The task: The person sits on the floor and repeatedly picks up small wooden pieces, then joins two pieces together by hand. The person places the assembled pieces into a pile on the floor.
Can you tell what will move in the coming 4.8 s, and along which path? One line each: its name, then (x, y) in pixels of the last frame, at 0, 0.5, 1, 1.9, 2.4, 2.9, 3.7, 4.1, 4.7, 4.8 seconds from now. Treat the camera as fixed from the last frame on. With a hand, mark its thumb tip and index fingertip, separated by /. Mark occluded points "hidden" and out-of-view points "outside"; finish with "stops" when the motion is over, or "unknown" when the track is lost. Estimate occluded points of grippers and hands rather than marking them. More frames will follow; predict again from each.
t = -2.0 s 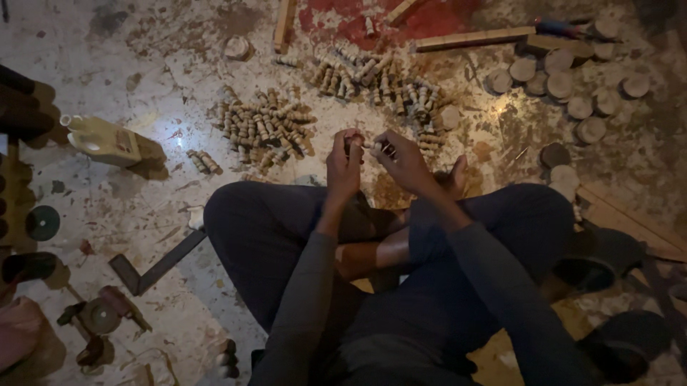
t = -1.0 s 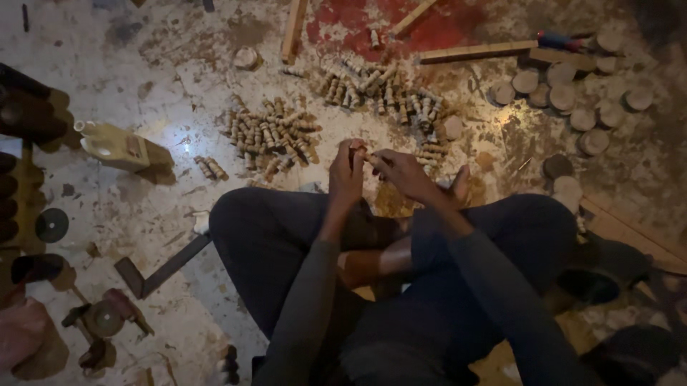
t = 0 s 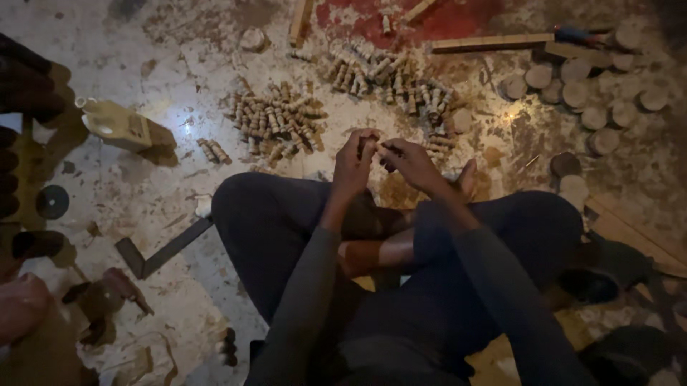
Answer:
small folded reddish sandpaper: (368, 140) (364, 140) (362, 141) (316, 127) (331, 139) (353, 146) (361, 149) (362, 153) (362, 139) (367, 140)
small turned wooden spindle: (384, 151) (379, 149) (378, 150) (363, 166) (350, 150) hidden hidden hidden hidden hidden
small turned wooden spindle: hidden hidden hidden hidden hidden hidden hidden (435, 109) (402, 145) (401, 146)
left hand: (370, 142)/(373, 134) (367, 141)/(369, 133) (366, 140)/(369, 132) (321, 132)/(318, 123) (335, 141)/(333, 132) (356, 148)/(356, 136) (364, 152)/(364, 142) (365, 155)/(364, 143) (362, 144)/(369, 130) (366, 146)/(374, 131)
right hand: (382, 152)/(379, 151) (377, 150)/(374, 155) (375, 150)/(372, 156) (350, 150)/(348, 149) (332, 147)/(334, 134) (443, 135)/(442, 128) (418, 128)/(426, 122) (429, 98)/(441, 96) (406, 147)/(415, 139) (405, 149)/(412, 141)

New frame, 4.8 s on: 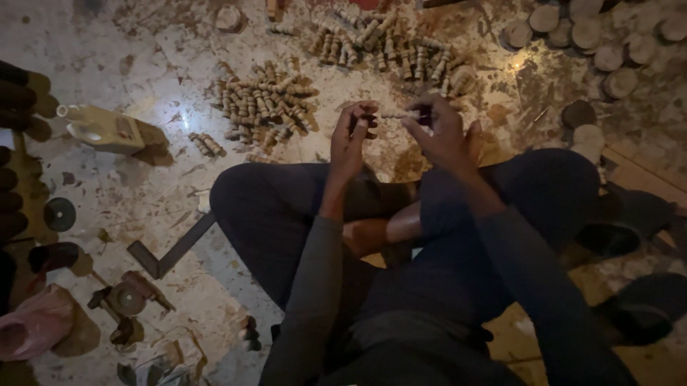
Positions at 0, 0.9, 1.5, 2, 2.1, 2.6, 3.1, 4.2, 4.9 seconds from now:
small turned wooden spindle: (399, 115) (390, 123) (385, 127) (387, 122) (387, 120) (382, 121) (389, 114) (386, 124) (386, 125)
left hand: (362, 120)/(369, 102) (366, 113)/(378, 110) (362, 114)/(377, 108) (366, 115)/(380, 108) (367, 115)/(380, 108) (364, 112)/(376, 109) (347, 110)/(364, 96) (365, 115)/(376, 111) (358, 115)/(371, 106)
right hand: (403, 118)/(411, 108) (387, 126)/(388, 118) (388, 129)/(386, 142) (388, 132)/(389, 128) (390, 130)/(389, 122) (387, 131)/(386, 122) (387, 118)/(383, 106) (385, 127)/(384, 127) (383, 120)/(379, 131)

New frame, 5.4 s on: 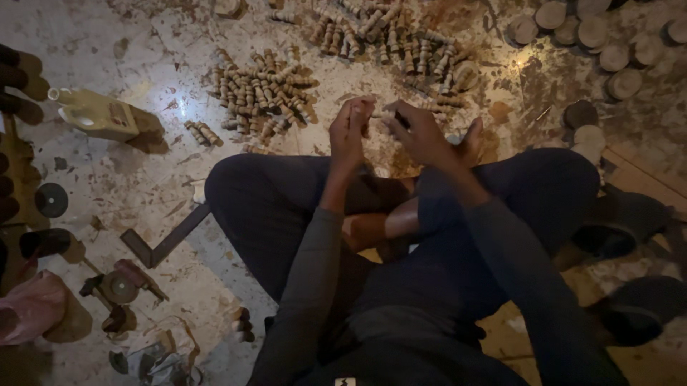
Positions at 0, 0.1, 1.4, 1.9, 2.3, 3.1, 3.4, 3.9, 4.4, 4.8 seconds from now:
small folded reddish sandpaper: (364, 106) (365, 109) (358, 103) (369, 110) (374, 111) (341, 109) (347, 101) (374, 110) stops
small turned wooden spindle: (390, 116) (383, 117) (382, 108) (388, 115) (392, 113) (402, 104) (394, 108) (394, 125) stops
left hand: (356, 106)/(371, 100) (356, 104)/(374, 104) (349, 101)/(368, 92) (360, 106)/(372, 100) (365, 108)/(377, 102) (331, 104)/(350, 98) (341, 101)/(352, 83) (369, 107)/(378, 93) (375, 111)/(386, 106) (370, 108)/(381, 102)
right hand: (383, 120)/(383, 117) (383, 122)/(384, 112) (389, 114)/(381, 108) (385, 122)/(387, 110) (387, 115)/(391, 108) (400, 103)/(402, 97) (393, 106)/(386, 95) (388, 117)/(377, 108) (388, 124)/(385, 123) (391, 115)/(390, 132)

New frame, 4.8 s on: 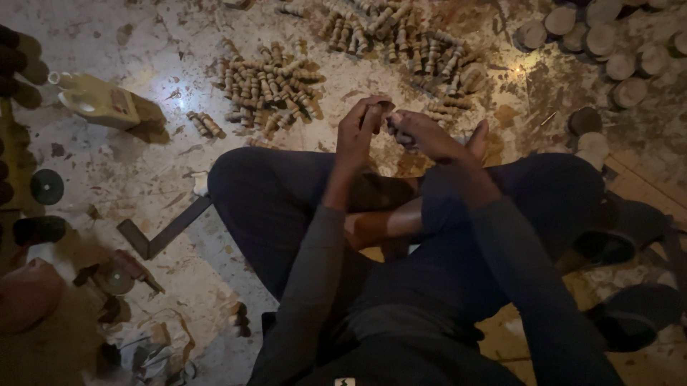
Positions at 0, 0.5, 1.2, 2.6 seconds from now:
left hand: (376, 106)/(387, 101) (369, 104)/(381, 103) (362, 105)/(374, 100) (371, 102)/(372, 94)
right hand: (397, 114)/(394, 131) (388, 125)/(393, 122) (388, 120)/(382, 121) (388, 121)/(390, 111)

